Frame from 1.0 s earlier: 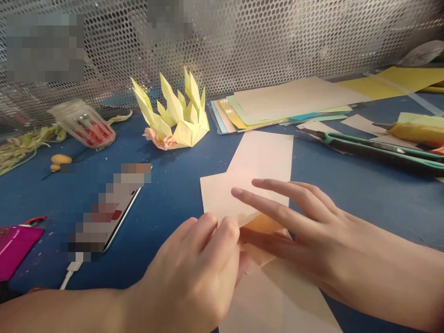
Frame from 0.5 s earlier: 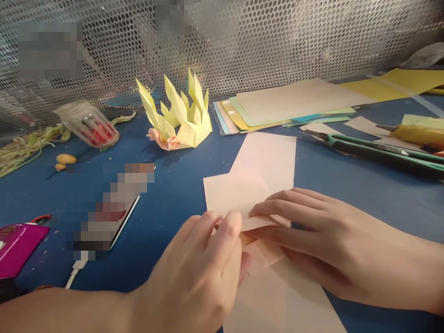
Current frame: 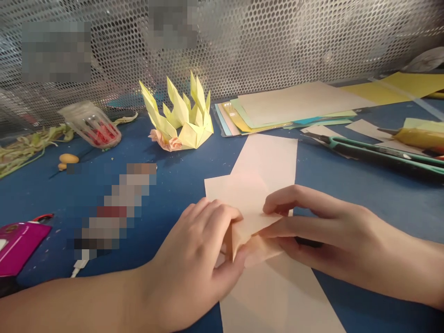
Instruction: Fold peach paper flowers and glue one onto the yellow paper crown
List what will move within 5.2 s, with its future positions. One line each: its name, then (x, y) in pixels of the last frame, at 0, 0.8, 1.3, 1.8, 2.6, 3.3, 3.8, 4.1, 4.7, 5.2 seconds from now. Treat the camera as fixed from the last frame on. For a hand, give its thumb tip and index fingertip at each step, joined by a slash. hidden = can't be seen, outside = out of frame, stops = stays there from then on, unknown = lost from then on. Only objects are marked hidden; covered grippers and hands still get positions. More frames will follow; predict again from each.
folded peach paper piece: (254, 237) (240, 246) (242, 260) (258, 228) (267, 276) (271, 285) (267, 272) (252, 250) (252, 231) (258, 233)
left hand: (235, 238)/(240, 230) (234, 227)/(240, 234) (250, 251)/(265, 255) (269, 259)/(247, 192) (256, 255)/(252, 262) (262, 273)/(249, 271) (257, 255)/(248, 254) (243, 199)/(244, 230) (254, 218)/(233, 218) (259, 233)/(244, 217)
right hand: (283, 232)/(273, 246) (270, 308)/(272, 291) (263, 294)/(283, 294) (270, 215)/(270, 212) (277, 246)/(264, 254) (279, 263)/(278, 269) (266, 265)/(257, 251) (270, 263)/(237, 232) (256, 226)/(257, 234) (257, 217)/(259, 231)

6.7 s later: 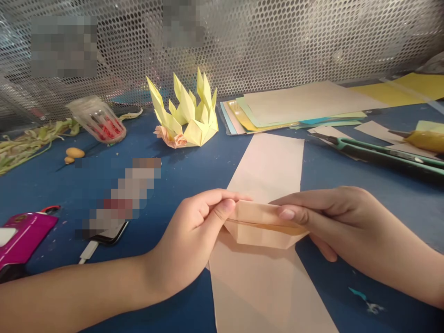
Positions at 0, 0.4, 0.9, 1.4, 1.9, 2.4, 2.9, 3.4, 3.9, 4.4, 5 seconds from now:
folded peach paper piece: (264, 226) (274, 249) (267, 251) (270, 254) (265, 253) (266, 252) (266, 250) (268, 248) (263, 250) (261, 244) (259, 247)
left hand: (241, 194)/(252, 208) (265, 237)/(275, 246) (270, 291)/(254, 286) (253, 247)/(254, 264) (220, 236)/(243, 236) (234, 256)/(240, 279) (254, 262)/(265, 244) (254, 262)/(247, 256) (251, 267)/(249, 264) (245, 261)/(253, 257) (252, 271)/(254, 249)
right hand: (271, 206)/(270, 234) (289, 248)/(272, 245) (287, 265)/(298, 279) (273, 277)/(298, 280) (280, 273)/(306, 287) (274, 289)/(308, 282) (275, 289)/(303, 272) (288, 251)/(280, 259) (292, 292)/(287, 269) (287, 272)/(261, 267) (284, 267)/(271, 278)

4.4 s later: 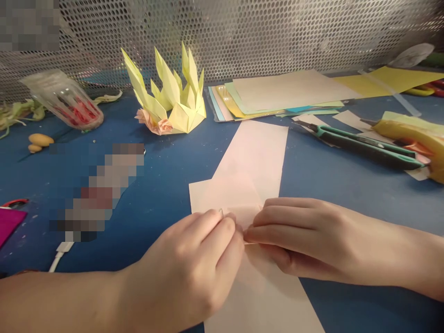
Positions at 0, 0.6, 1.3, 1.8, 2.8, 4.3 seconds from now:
left hand: (228, 238)/(236, 235) (235, 247)/(238, 228) (222, 244)/(227, 247) (225, 215)/(229, 238) (219, 222)/(226, 233) (229, 257)/(251, 235)
right hand: (265, 244)/(243, 242) (264, 241)/(252, 252) (271, 232)/(268, 246) (255, 217)/(268, 236) (258, 221)/(282, 243) (259, 217)/(284, 237)

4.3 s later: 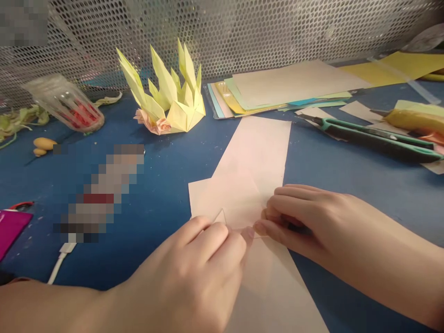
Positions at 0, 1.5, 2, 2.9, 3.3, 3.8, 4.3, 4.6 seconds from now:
left hand: (228, 259)/(251, 236) (241, 240)/(250, 229) (235, 237)/(256, 230) (263, 310)/(256, 245) (247, 241)/(239, 257) (240, 228)/(240, 245) (232, 218)/(242, 235) (228, 223)/(235, 241)
right hand: (260, 217)/(287, 238) (271, 214)/(266, 220) (281, 237)/(260, 239) (270, 244)/(263, 247) (263, 230)/(257, 244) (250, 225)/(256, 229) (245, 217)/(260, 227) (253, 220)/(260, 227)

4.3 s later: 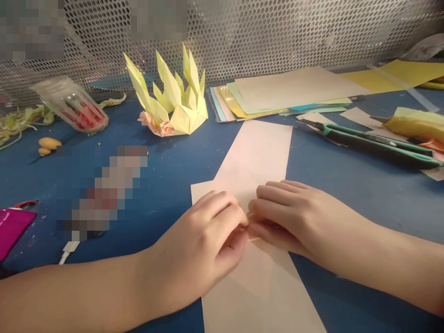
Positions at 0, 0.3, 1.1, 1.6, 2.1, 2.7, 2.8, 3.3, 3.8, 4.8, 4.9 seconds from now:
folded peach paper piece: (250, 229) (250, 228) (252, 221) (252, 220) (257, 222) (260, 223) (261, 224) (247, 220) (236, 173) (244, 215) (245, 215)
left hand: (235, 220)/(244, 237) (230, 225)/(237, 242) (226, 253)/(241, 250) (227, 245)/(238, 256) (228, 256)/(245, 244) (231, 252)/(233, 259) (235, 254)/(237, 261) (233, 229)/(248, 239) (238, 194)/(225, 172) (255, 191)/(264, 197) (251, 190)/(264, 197)
right hand: (247, 219)/(261, 229) (255, 222)/(261, 230) (252, 218)/(276, 229) (252, 214)/(277, 228) (270, 203)/(287, 213) (287, 213)/(276, 220) (294, 220)/(272, 219) (251, 220)/(265, 224) (249, 175)/(268, 214) (235, 221)/(258, 200) (235, 216)/(251, 207)

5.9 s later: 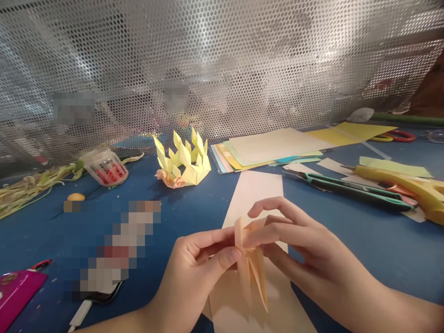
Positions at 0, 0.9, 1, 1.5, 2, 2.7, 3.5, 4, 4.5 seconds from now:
folded peach paper piece: (250, 259) (253, 261) (255, 263) (250, 247) (233, 239) (235, 245) (234, 276) (235, 270) (235, 283)
left hand: (247, 244)/(253, 236) (273, 261)/(262, 245) (270, 258)/(264, 250) (246, 241)/(250, 241) (243, 230)/(240, 226) (242, 233)/(246, 235) (255, 281)/(245, 243) (259, 272)/(243, 245) (260, 303)/(246, 247)
right hand: (261, 238)/(243, 252) (261, 249)/(251, 258) (265, 243)/(260, 260) (265, 256)/(247, 261) (271, 269)/(227, 238) (261, 257)/(238, 253) (264, 283)/(255, 296) (253, 269)/(262, 292) (252, 284)/(270, 303)

